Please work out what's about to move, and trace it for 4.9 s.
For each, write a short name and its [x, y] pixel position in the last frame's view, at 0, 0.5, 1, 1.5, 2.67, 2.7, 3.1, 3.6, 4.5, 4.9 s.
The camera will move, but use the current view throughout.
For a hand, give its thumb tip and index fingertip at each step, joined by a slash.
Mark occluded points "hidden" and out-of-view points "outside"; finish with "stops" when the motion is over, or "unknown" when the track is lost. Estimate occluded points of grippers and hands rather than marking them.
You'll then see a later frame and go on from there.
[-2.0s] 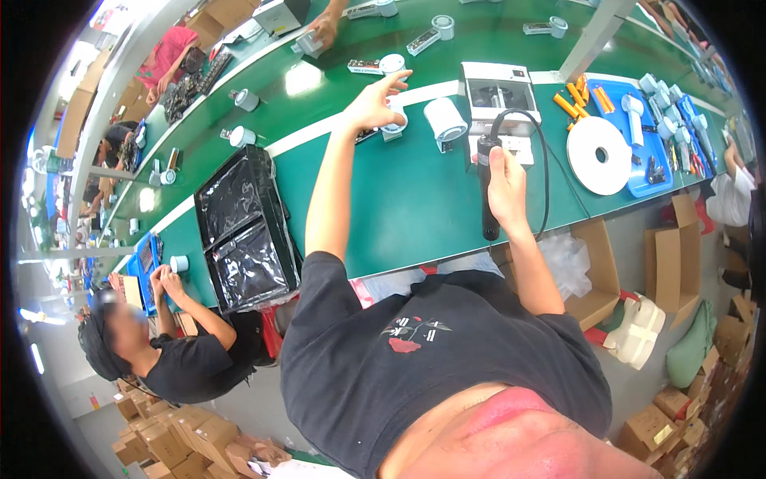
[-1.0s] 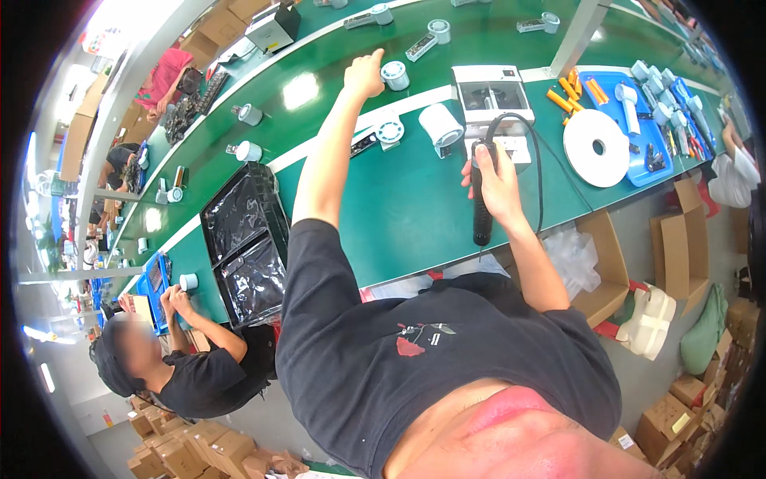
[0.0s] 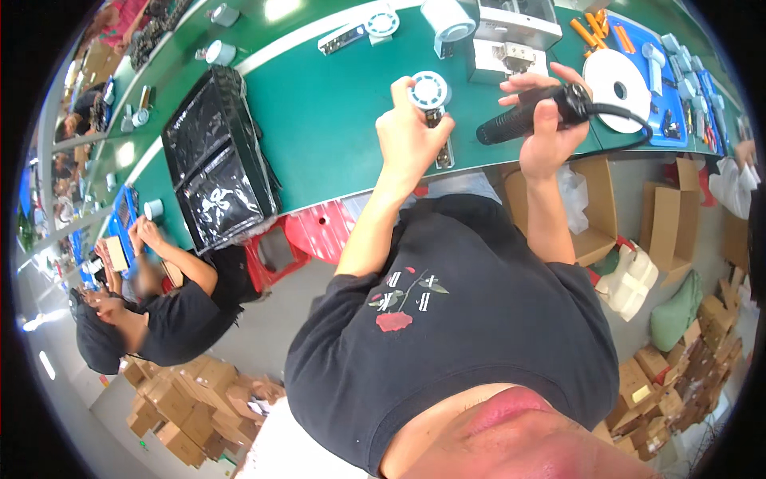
black corded electric screwdriver: [534, 117] [537, 130] [543, 123] [554, 103] [496, 61] [494, 61] [493, 61] [495, 67] [572, 29] [552, 123]
left hand: [445, 116]/[410, 85] [458, 165]/[454, 131] [459, 169]/[456, 135] [479, 161]/[468, 134] [483, 156]/[472, 133] [483, 156]/[473, 133] [482, 157]/[473, 134] [481, 156]/[472, 132] [476, 146]/[476, 123] [476, 147]/[476, 126]
right hand: [538, 97]/[551, 65] [526, 112]/[549, 84] [523, 97]/[547, 77] [572, 61]/[566, 56] [488, 4]/[503, 1] [488, 5]/[502, 2] [486, 8]/[499, 3] [477, 29]/[499, 20] outside [573, 82]/[586, 70]

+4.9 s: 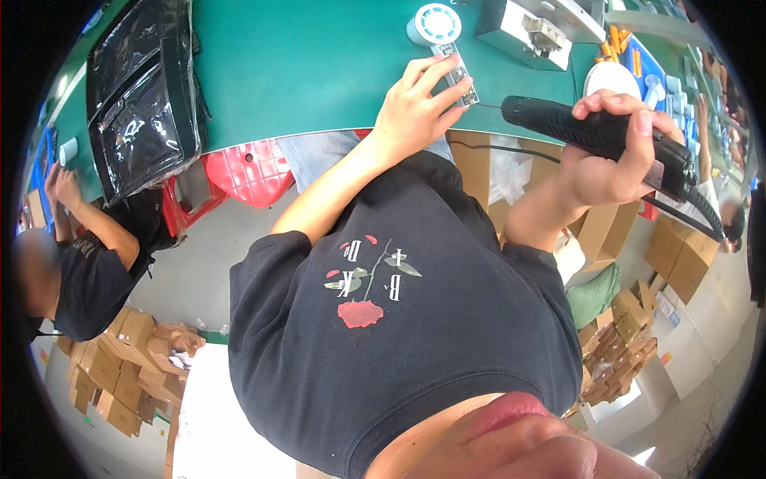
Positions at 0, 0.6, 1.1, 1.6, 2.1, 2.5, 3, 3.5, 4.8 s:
black corded electric screwdriver: [595, 133] [574, 131] [569, 129] [565, 139] [566, 137] [652, 71] [612, 118] [590, 120] [647, 53]
right hand: [640, 112]/[653, 108] [601, 100]/[629, 101] [579, 98]/[615, 100] [570, 131]/[610, 118] [576, 126]/[611, 113] [698, 66]/[690, 64] [655, 97]/[661, 98] [624, 92]/[633, 92] [685, 39]/[686, 41]

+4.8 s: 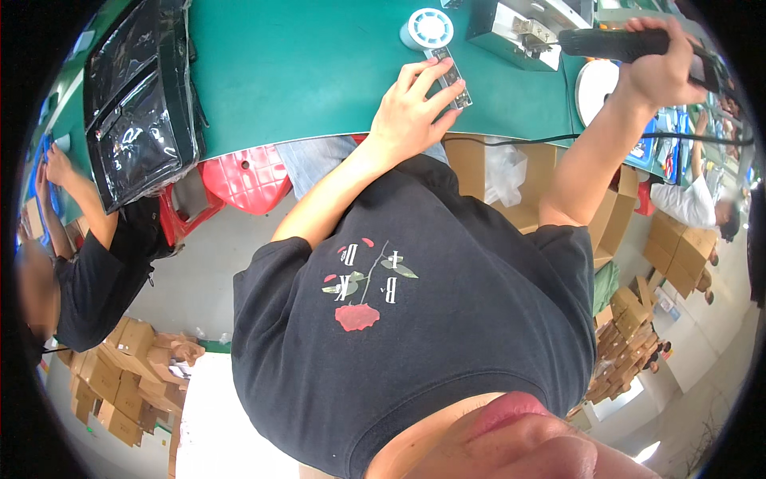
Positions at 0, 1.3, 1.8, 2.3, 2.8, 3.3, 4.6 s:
black corded electric screwdriver: [634, 47] [533, 23] [528, 21] [529, 32] [610, 114] [501, 96] [461, 65]
light blue handheld fan with open handle: [438, 51] hidden [436, 51] [435, 52] [436, 50] outside hidden
right hand: [671, 30]/[673, 32] outside outside outside [682, 130]/[678, 117] [546, 63]/[538, 63] [479, 41]/[506, 27]

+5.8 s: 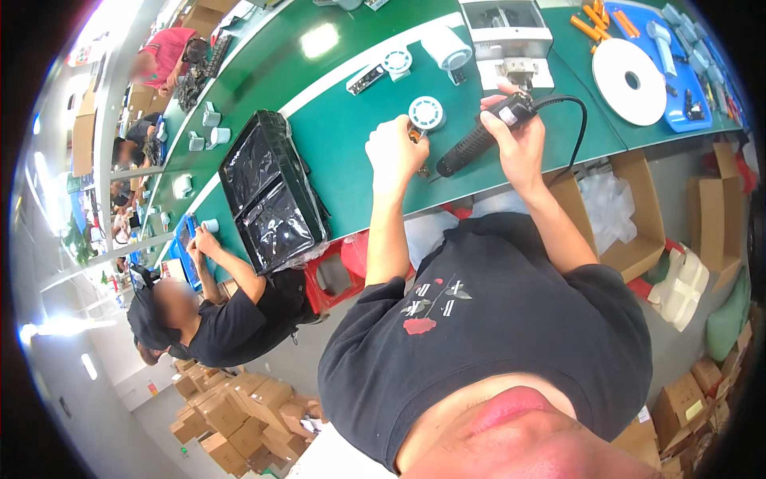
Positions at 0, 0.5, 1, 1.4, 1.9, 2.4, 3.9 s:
left hand: [424, 136]/[408, 128] [417, 146]/[402, 130] [409, 147]/[409, 126] [408, 149]/[411, 130] [409, 149]/[415, 131] [410, 149]/[413, 132] [427, 141]/[415, 139]

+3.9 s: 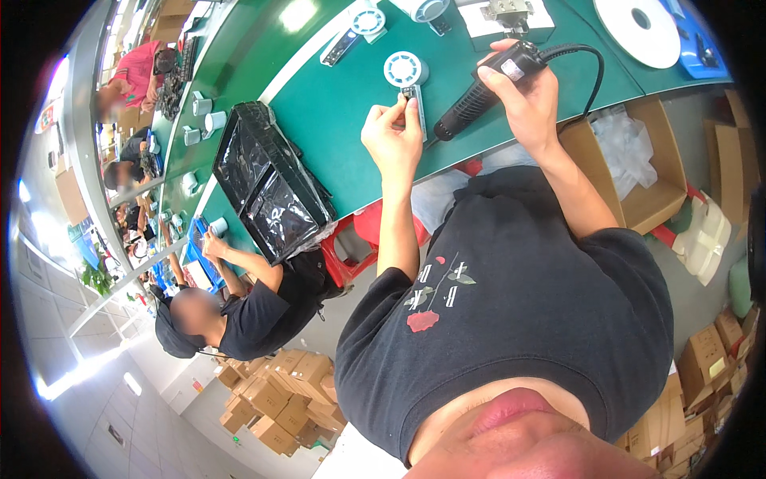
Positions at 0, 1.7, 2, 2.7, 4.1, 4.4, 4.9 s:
black corded electric screwdriver: [487, 91] outside outside [462, 46] outside outside outside
light blue handheld fan with orange battery: [409, 89] [471, 89] [474, 88] [475, 86] [464, 77] stops
left hand: [419, 101]/[405, 101] [504, 130]/[483, 100] [511, 140]/[489, 100] [513, 135]/[491, 97] [507, 122]/[490, 92] stops

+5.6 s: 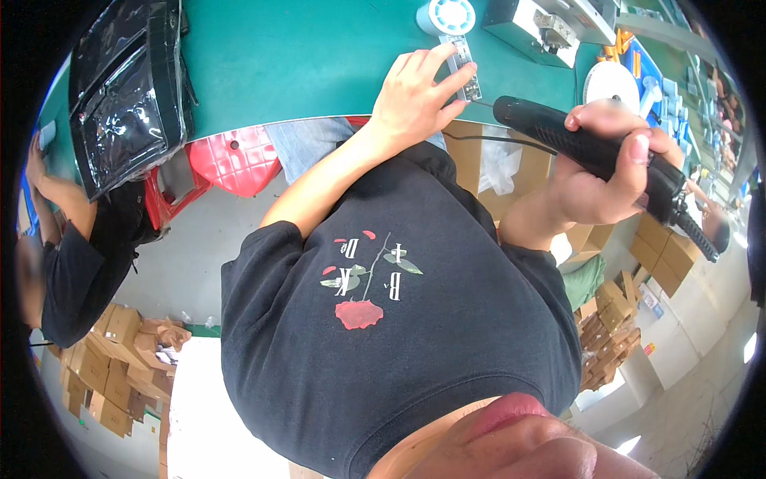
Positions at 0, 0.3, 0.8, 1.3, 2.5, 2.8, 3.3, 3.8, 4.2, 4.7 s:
black corded electric screwdriver: [589, 146] [575, 142] [581, 142] [578, 142] [658, 66] [632, 83] [600, 121] [600, 128] [590, 129] [622, 107]
right hand: [639, 142]/[650, 128] [616, 128]/[638, 124] [627, 134]/[644, 125] [623, 132]/[643, 129] unknown

